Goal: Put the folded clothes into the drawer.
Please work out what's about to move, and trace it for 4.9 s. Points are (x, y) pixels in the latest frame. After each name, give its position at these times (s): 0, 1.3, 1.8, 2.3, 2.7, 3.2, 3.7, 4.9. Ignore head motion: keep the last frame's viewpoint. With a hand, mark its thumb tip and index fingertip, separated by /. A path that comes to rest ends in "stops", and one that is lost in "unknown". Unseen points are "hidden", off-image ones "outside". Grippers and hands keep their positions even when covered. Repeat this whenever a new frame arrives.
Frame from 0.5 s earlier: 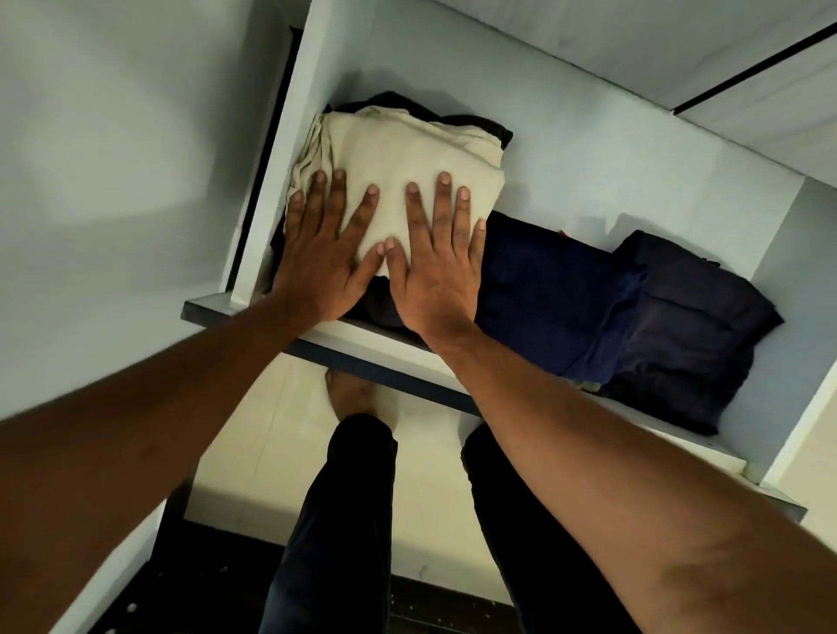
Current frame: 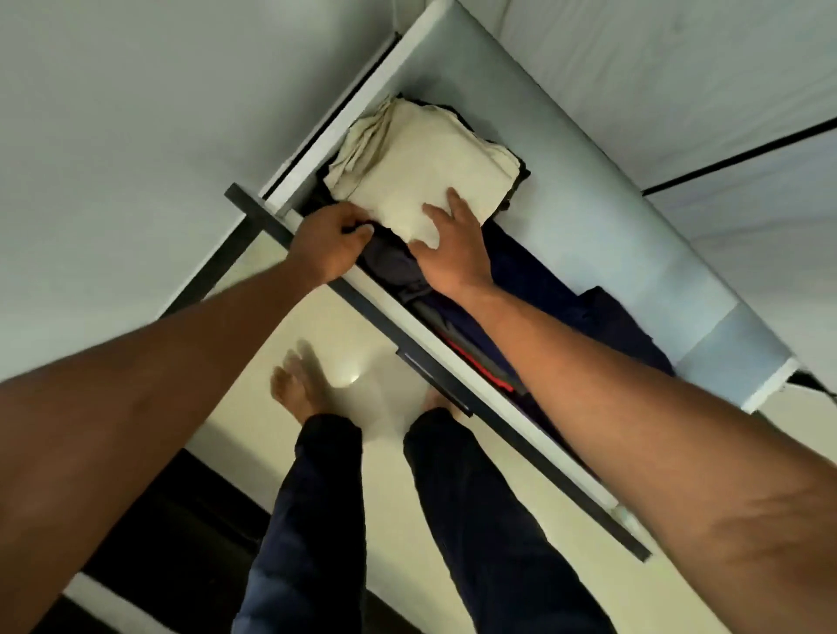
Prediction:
stack of folded blue and brown clothes: hidden outside outside outside outside outside outside (586, 314)
left hand: (365, 225)/(363, 216) outside outside outside outside outside outside (551, 260)/(538, 234)
right hand: (414, 239)/(426, 209) outside outside outside outside outside outside (621, 326)/(621, 317)

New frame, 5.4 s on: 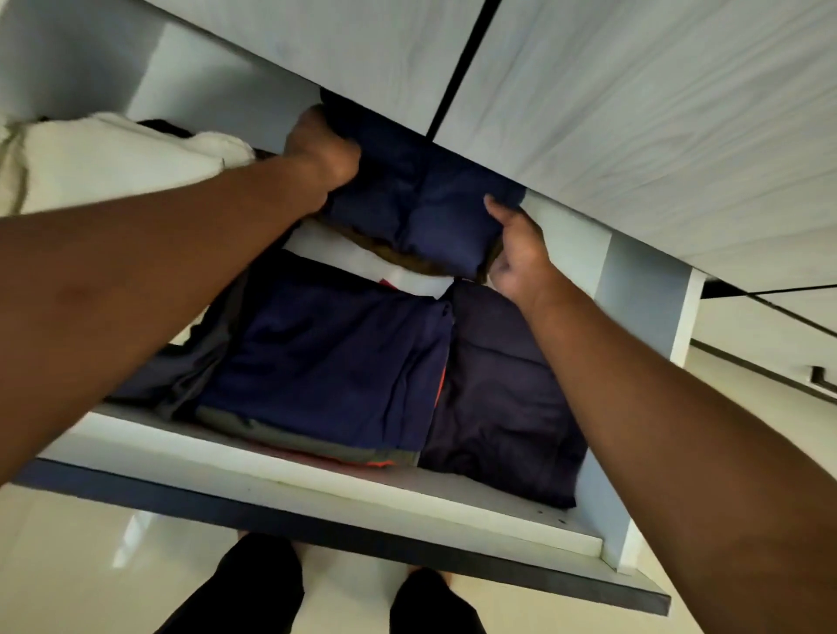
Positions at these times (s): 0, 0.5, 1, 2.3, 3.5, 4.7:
white wardrobe drawer with black handle: (353, 353) (353, 353) (353, 353) (306, 372) (387, 257) (399, 168)
left hand: (349, 143)/(333, 127) (378, 240)/(384, 174) (342, 291)/(350, 279) (259, 466)/(275, 449) (320, 310)/(329, 308) (353, 187)/(369, 180)
right hand: (470, 205)/(471, 210) (435, 245)/(463, 201) (457, 275)/(450, 264) (374, 464)/(372, 441) (392, 332)/(372, 315) (432, 211)/(417, 198)

